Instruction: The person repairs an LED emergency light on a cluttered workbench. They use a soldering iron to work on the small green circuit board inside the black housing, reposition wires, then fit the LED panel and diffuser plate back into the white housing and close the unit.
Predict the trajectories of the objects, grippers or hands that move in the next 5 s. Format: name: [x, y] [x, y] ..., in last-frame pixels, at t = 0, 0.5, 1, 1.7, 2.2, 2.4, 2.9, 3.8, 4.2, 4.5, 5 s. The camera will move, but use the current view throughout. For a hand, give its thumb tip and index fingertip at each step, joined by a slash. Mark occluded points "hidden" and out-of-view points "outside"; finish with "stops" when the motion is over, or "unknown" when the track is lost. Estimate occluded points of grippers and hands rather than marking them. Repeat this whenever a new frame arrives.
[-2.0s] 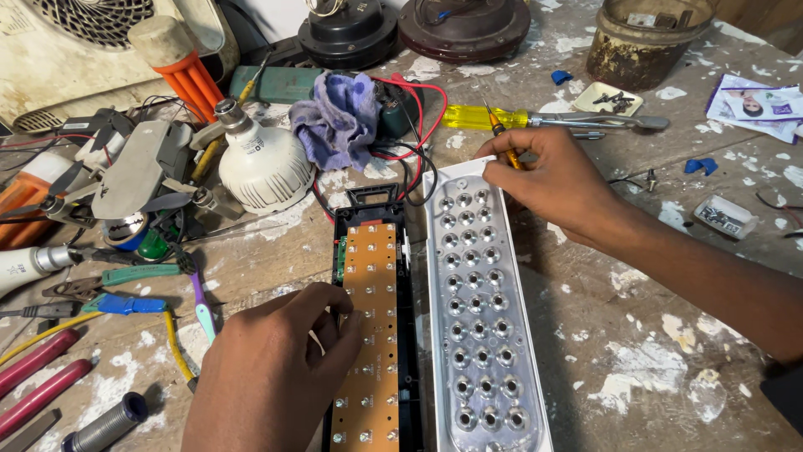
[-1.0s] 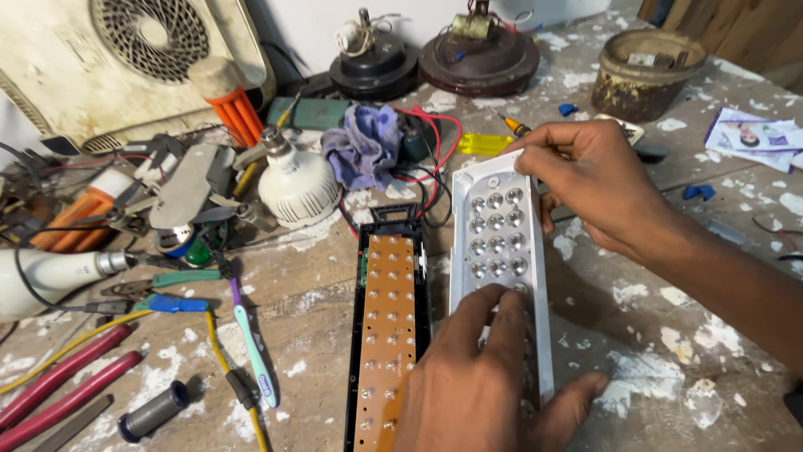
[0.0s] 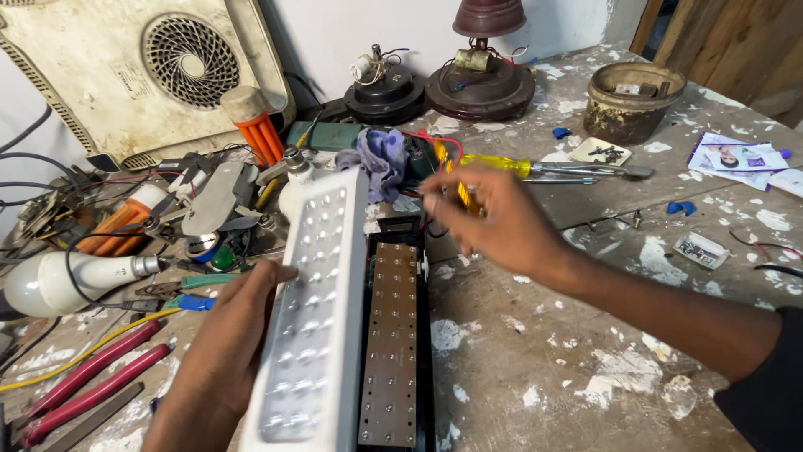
white LED light cover with clear diffuser: [314, 314] [345, 318] [341, 329] [345, 331] [358, 320] [364, 322] [334, 313] [319, 307] [322, 316] [321, 314] [315, 308]
orange and green LED circuit board: [391, 342] [391, 342] [394, 350] [395, 338] [403, 326] [403, 326] [392, 327] [379, 328] [369, 316] [357, 309] [344, 302]
small yellow precision screwdriver: [455, 180] [411, 212] [401, 213] [418, 220] [432, 204] [424, 201] [427, 216] [422, 206] [414, 223] [404, 219] [398, 224]
left hand: [283, 271]/[303, 278] [321, 269]/[340, 276] [328, 281]/[351, 294] [328, 279]/[346, 294] [334, 274]/[359, 276] [347, 280]/[364, 269] [309, 271]/[332, 286] [287, 250]/[357, 275] [331, 280]/[354, 300] [325, 281]/[341, 302] [318, 277]/[346, 294]
right hand: [427, 208]/[422, 196] [403, 321]/[401, 240] [404, 340]/[383, 260] [397, 339]/[393, 244] [396, 244]/[405, 228] [391, 233]/[397, 259] [409, 268]/[404, 242] [396, 269]/[412, 252] [382, 247]/[380, 241] [370, 228]/[366, 226] [366, 202]/[361, 216]

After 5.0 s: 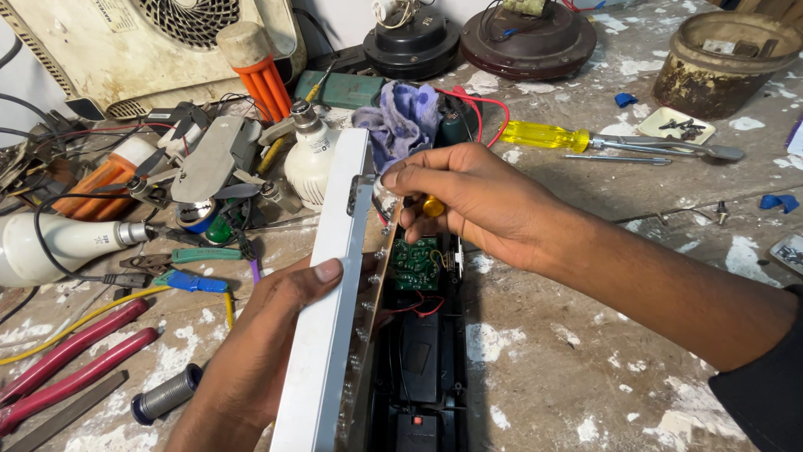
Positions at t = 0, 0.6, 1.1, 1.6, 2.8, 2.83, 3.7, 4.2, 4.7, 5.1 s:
white LED light cover with clear diffuser: [326, 301] [314, 299] [314, 300] [320, 303] [332, 303] [332, 304] [337, 314] [334, 316] [336, 315] [335, 305]
orange and green LED circuit board: [370, 320] [373, 317] [361, 324] [366, 328] [359, 310] [359, 311] [349, 323] [341, 325] [336, 325] [325, 337]
small yellow precision screwdriver: [430, 205] [426, 197] [425, 213] [418, 233] [428, 187] [431, 185] [430, 177] stops
left hand: [331, 266]/[362, 284] [312, 256]/[365, 284] [319, 258]/[360, 288] [324, 261]/[370, 291] [315, 261]/[401, 253] [316, 260]/[403, 252] [317, 254]/[406, 233] [320, 256]/[406, 232] [325, 254]/[408, 231] [330, 253]/[411, 230]
right hand: [393, 176]/[385, 192] [367, 234]/[361, 203] [437, 296]/[430, 285] [440, 302]/[438, 297] [382, 369]/[398, 172] [384, 366]/[400, 173] [390, 337]/[408, 188] [391, 332]/[409, 184] [384, 319]/[404, 176] [377, 321]/[401, 175]

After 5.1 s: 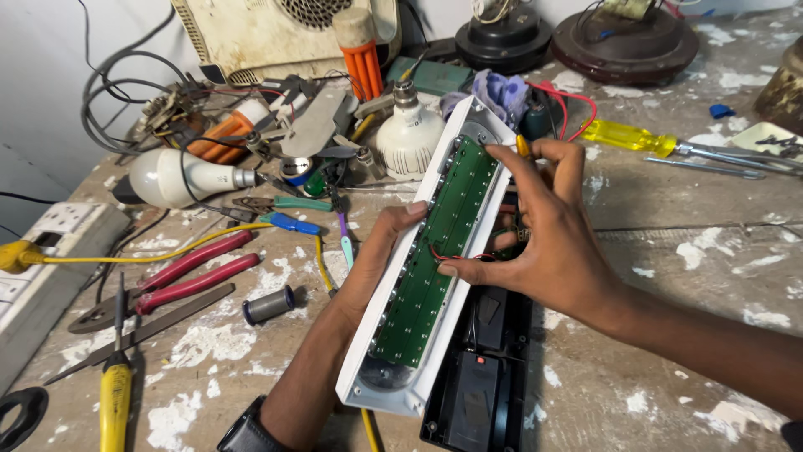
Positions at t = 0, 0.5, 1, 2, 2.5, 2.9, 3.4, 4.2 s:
white LED light cover with clear diffuser: [417, 254] [418, 260] [417, 272] [479, 234] [441, 269] [439, 277] [437, 282] [457, 296]
orange and green LED circuit board: [433, 254] [423, 260] [421, 265] hidden hidden hidden hidden hidden
small yellow precision screwdriver: [522, 147] [518, 172] [512, 166] [539, 99] [548, 95] [540, 115] [544, 149] [525, 162]
left hand: [422, 206]/[491, 201] [418, 218]/[443, 234] [419, 240]/[432, 243] [503, 262]/[481, 185] [452, 199]/[468, 238] [459, 217]/[469, 254] [443, 232]/[455, 258] [472, 244]/[463, 270]
right hand: [450, 274]/[493, 148] [441, 285]/[493, 157] [443, 285]/[483, 157] [533, 173]/[516, 127] [533, 168]/[528, 125] [518, 184]/[518, 144] [549, 208]/[527, 181] [536, 219]/[504, 185]

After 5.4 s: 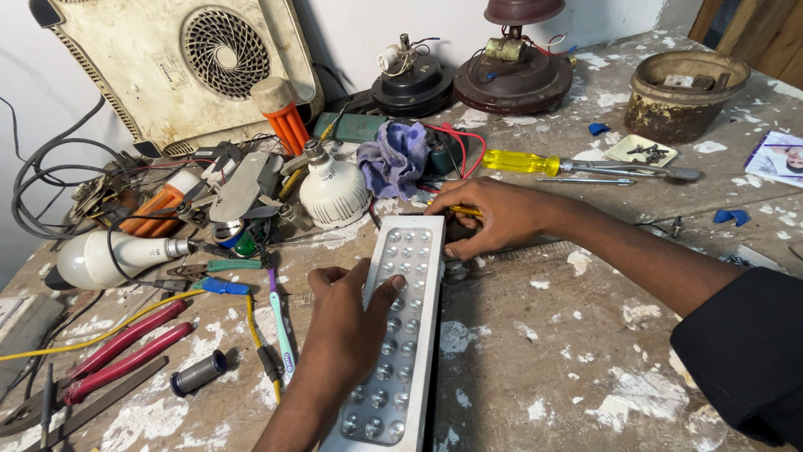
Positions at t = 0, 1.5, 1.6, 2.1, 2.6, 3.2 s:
white LED light cover with clear diffuser: [395, 336] [415, 347] [412, 345] [405, 344] [400, 334] [388, 311]
black light housing with battery: [434, 352] [434, 352] [434, 352] [434, 352] [412, 207] [373, 152]
small yellow precision screwdriver: [462, 210] [458, 216] [459, 216] [453, 216] [503, 245] [475, 241]
left hand: [395, 280]/[373, 272] [451, 294]/[392, 300] [444, 300]/[400, 300] [405, 277]/[376, 267] [414, 269]/[379, 306] [380, 225]/[400, 258]
right hand: [453, 260]/[430, 220] [428, 250]/[418, 238] [428, 250]/[417, 237] [429, 248]/[433, 237] [430, 233]/[425, 226] [415, 180]/[410, 194]

